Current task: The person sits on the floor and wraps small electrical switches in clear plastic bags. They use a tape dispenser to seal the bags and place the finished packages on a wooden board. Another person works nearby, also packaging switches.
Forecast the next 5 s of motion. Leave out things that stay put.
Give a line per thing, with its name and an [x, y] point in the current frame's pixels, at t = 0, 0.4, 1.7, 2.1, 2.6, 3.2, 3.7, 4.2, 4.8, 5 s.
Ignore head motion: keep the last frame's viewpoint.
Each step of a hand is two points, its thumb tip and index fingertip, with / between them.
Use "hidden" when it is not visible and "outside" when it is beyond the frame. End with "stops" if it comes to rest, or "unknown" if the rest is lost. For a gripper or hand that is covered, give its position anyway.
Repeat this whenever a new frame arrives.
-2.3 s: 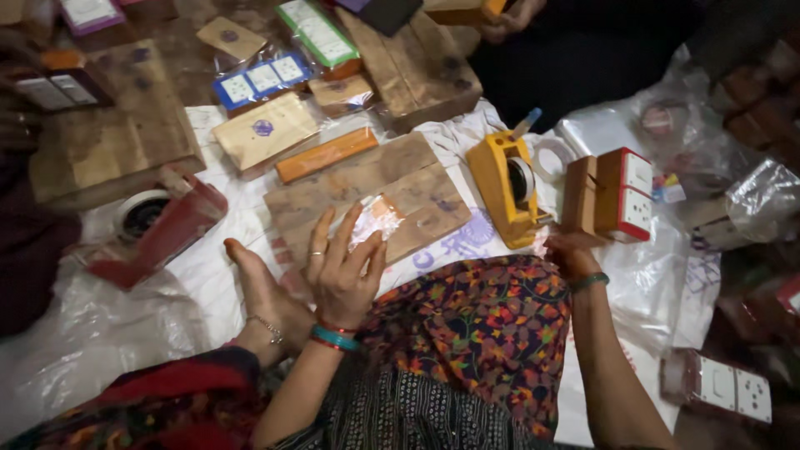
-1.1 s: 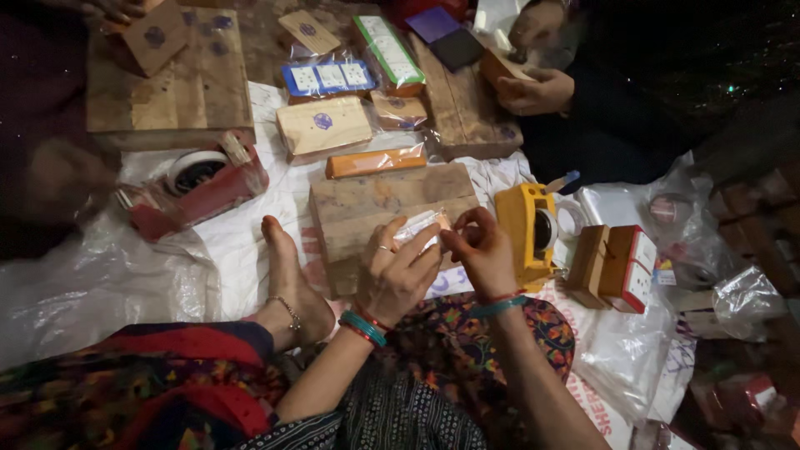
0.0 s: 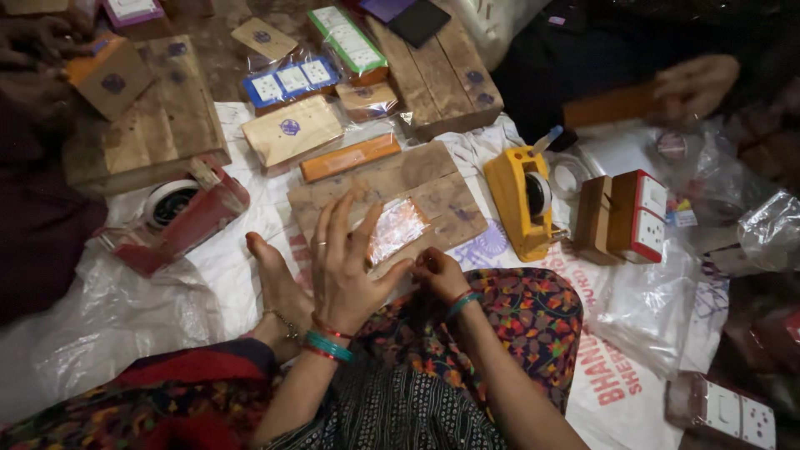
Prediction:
plastic-wrapped orange switch box with purple face: [394, 233] [387, 227] [385, 232] [392, 231] [404, 226] [417, 222] [417, 217] [407, 233] [391, 236] [381, 241]
left hand: [410, 260]/[379, 204] [398, 246]/[398, 208] [394, 254]/[385, 223] [404, 251]/[360, 201] [408, 242]/[359, 195] [417, 233]/[397, 200] [413, 227]/[415, 213] [408, 262]/[366, 228] [379, 265]/[358, 220] [365, 274]/[327, 234]
right hand: [408, 265]/[414, 260] [401, 265]/[404, 264] [566, 241]/[564, 238] [541, 232]/[538, 233] [535, 221]/[532, 218] [428, 218]/[443, 214] [427, 245]/[441, 244] [402, 298]/[412, 286] [401, 297]/[409, 291] [403, 298]/[410, 293]

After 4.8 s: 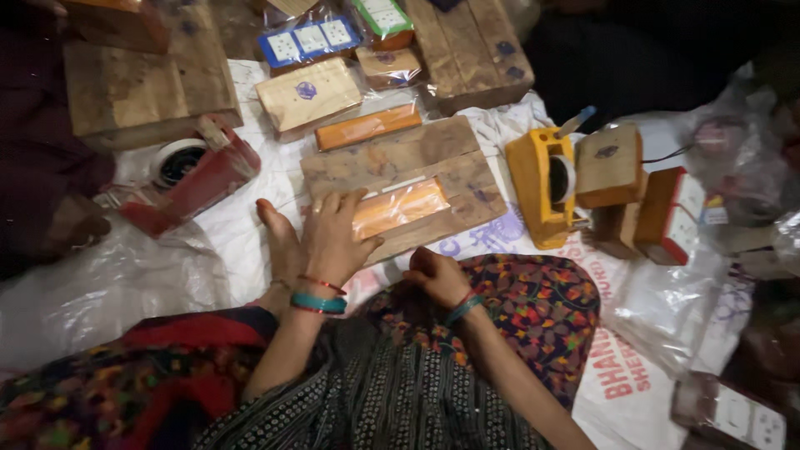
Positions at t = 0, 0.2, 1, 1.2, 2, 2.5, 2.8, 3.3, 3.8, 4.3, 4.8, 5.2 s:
plastic-wrapped orange switch box with purple face: [398, 209] [386, 214] [343, 208] [349, 214] [378, 208] [378, 217] [396, 217] [404, 218] [420, 218] [424, 225] [430, 222] [434, 217]
left hand: [383, 239]/[364, 190] [367, 246]/[332, 203] [332, 200]/[296, 164] [330, 203]/[289, 185] [342, 190]/[311, 169] [383, 258]/[345, 227] [394, 266]/[336, 219] [394, 248]/[361, 205] [413, 252]/[387, 220] [431, 256]/[382, 216] [437, 258]/[439, 221] [428, 252]/[426, 223]
right hand: [404, 273]/[413, 269] [406, 275]/[413, 271] [381, 260]/[390, 254] [386, 255]/[396, 250] [407, 264]/[411, 261] [601, 193]/[610, 189] [568, 197]/[568, 196] [595, 240]/[597, 239] [583, 224]/[581, 228] [442, 227]/[438, 218] [448, 228]/[461, 215] [446, 240]/[465, 227]

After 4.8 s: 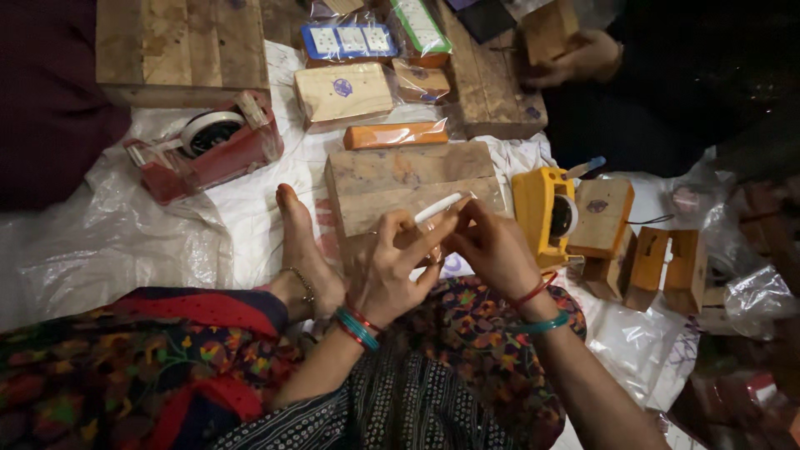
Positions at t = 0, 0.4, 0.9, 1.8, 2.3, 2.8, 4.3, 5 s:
plastic-wrapped orange switch box with purple face: [432, 225] [434, 221] [422, 225] [412, 221] [397, 226] [389, 224] [414, 223] [427, 223]
left hand: [433, 260]/[445, 224] [427, 252]/[432, 224] [415, 213]/[378, 163] [396, 238]/[393, 208] [379, 248]/[373, 216] [371, 246]/[365, 215] [411, 235]/[398, 193] [447, 239]/[440, 173]
right hand: [447, 234]/[461, 224] [438, 246]/[458, 237] [423, 258]/[460, 225] [445, 248]/[453, 214] [557, 244]/[557, 241] [563, 267]/[562, 268] [415, 214]/[431, 195] [566, 209]/[559, 207]

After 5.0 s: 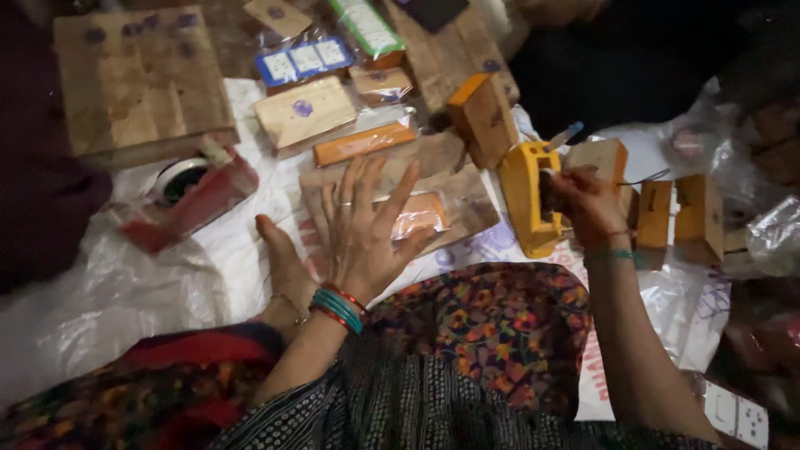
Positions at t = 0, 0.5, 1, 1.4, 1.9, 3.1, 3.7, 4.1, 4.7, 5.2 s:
left hand: [432, 233]/[410, 169] [412, 237]/[402, 174] [414, 235]/[400, 175] [417, 233]/[398, 170] [419, 236]/[417, 187] [387, 186]/[386, 179] [411, 242]/[396, 197] [418, 241]/[402, 203] [388, 208]/[397, 192] [391, 216]/[399, 197]
right hand: [558, 177]/[552, 176] [542, 211]/[540, 210] [557, 245]/[557, 249] [547, 228]/[543, 233] [430, 220]/[439, 213] [402, 243]/[429, 193] [440, 206]/[443, 189] [560, 193]/[566, 187] [559, 206]/[557, 207] [552, 245]/[548, 247]

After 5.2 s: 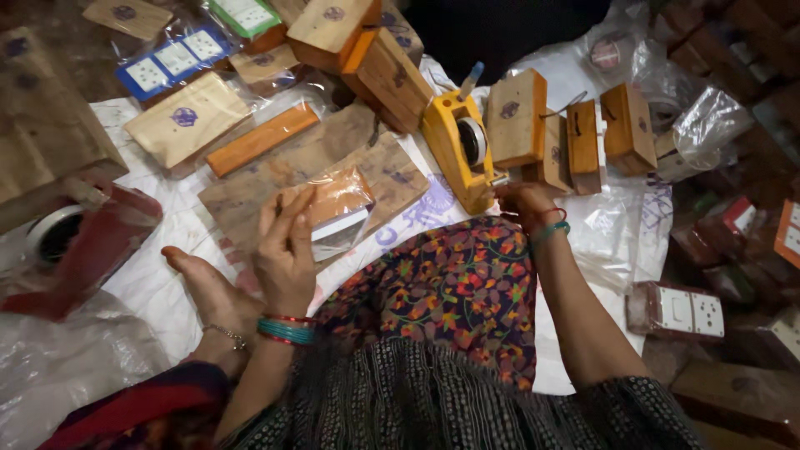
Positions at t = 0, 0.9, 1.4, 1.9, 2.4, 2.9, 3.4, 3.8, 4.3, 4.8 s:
plastic-wrapped orange switch box with purple face: [334, 206] [340, 198] [360, 193] [346, 210] [343, 210] [298, 215] [327, 193] [325, 197] [306, 212] [311, 209]
left hand: [303, 213]/[308, 191] [334, 210]/[275, 167] [346, 210]/[320, 168] [315, 228]/[298, 195] [369, 275]/[343, 209] [280, 239]/[252, 199] [328, 232]/[319, 194] [324, 235]/[321, 207] [307, 238]/[303, 207] [312, 238]/[313, 210]
right hand: [495, 190]/[491, 193] [318, 194]/[322, 180] [381, 178]/[399, 162] [353, 247]/[354, 194] [356, 218]/[363, 210] [327, 227]/[324, 240] [327, 249]/[331, 248] [328, 243]/[329, 245] [315, 250]/[314, 248] [317, 248]/[319, 249]

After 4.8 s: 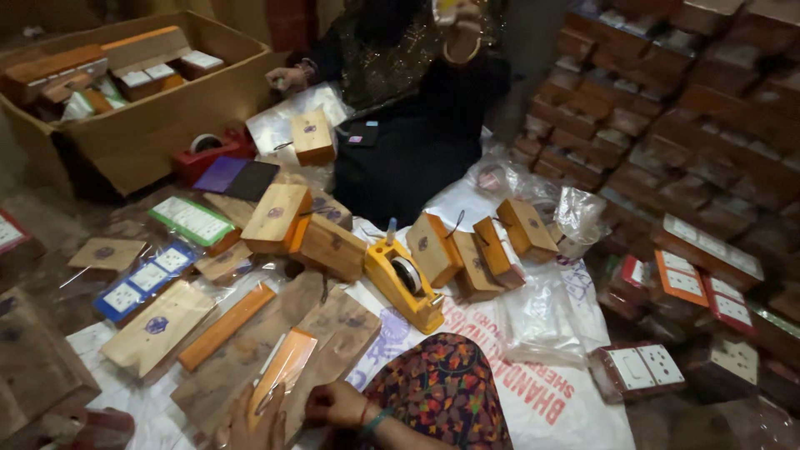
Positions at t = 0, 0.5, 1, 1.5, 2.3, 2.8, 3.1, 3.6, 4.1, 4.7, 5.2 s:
plastic-wrapped orange switch box with purple face: [281, 374] [281, 376] [280, 380] [287, 377] [289, 374] [286, 377] [294, 368] [302, 366] [308, 358] [292, 373] [281, 388]
left hand: [288, 403]/[283, 374] [285, 411]/[282, 380] [281, 423]/[278, 392] [290, 419]/[288, 388] [294, 415]/[291, 385] [289, 417]/[287, 387] [299, 408]/[290, 376] [307, 402]/[278, 382] [304, 396]/[298, 363] [296, 421]/[259, 381] [260, 447]/[232, 414]
right hand: [294, 412]/[296, 412] [298, 413]/[299, 414] [297, 415]/[299, 418] [435, 252]/[433, 248] [469, 298]/[468, 296] [447, 304]/[446, 308] [450, 307]/[450, 312] [330, 353]/[326, 349] [330, 369]/[339, 353] [356, 362]/[360, 351] [431, 275]/[434, 271]

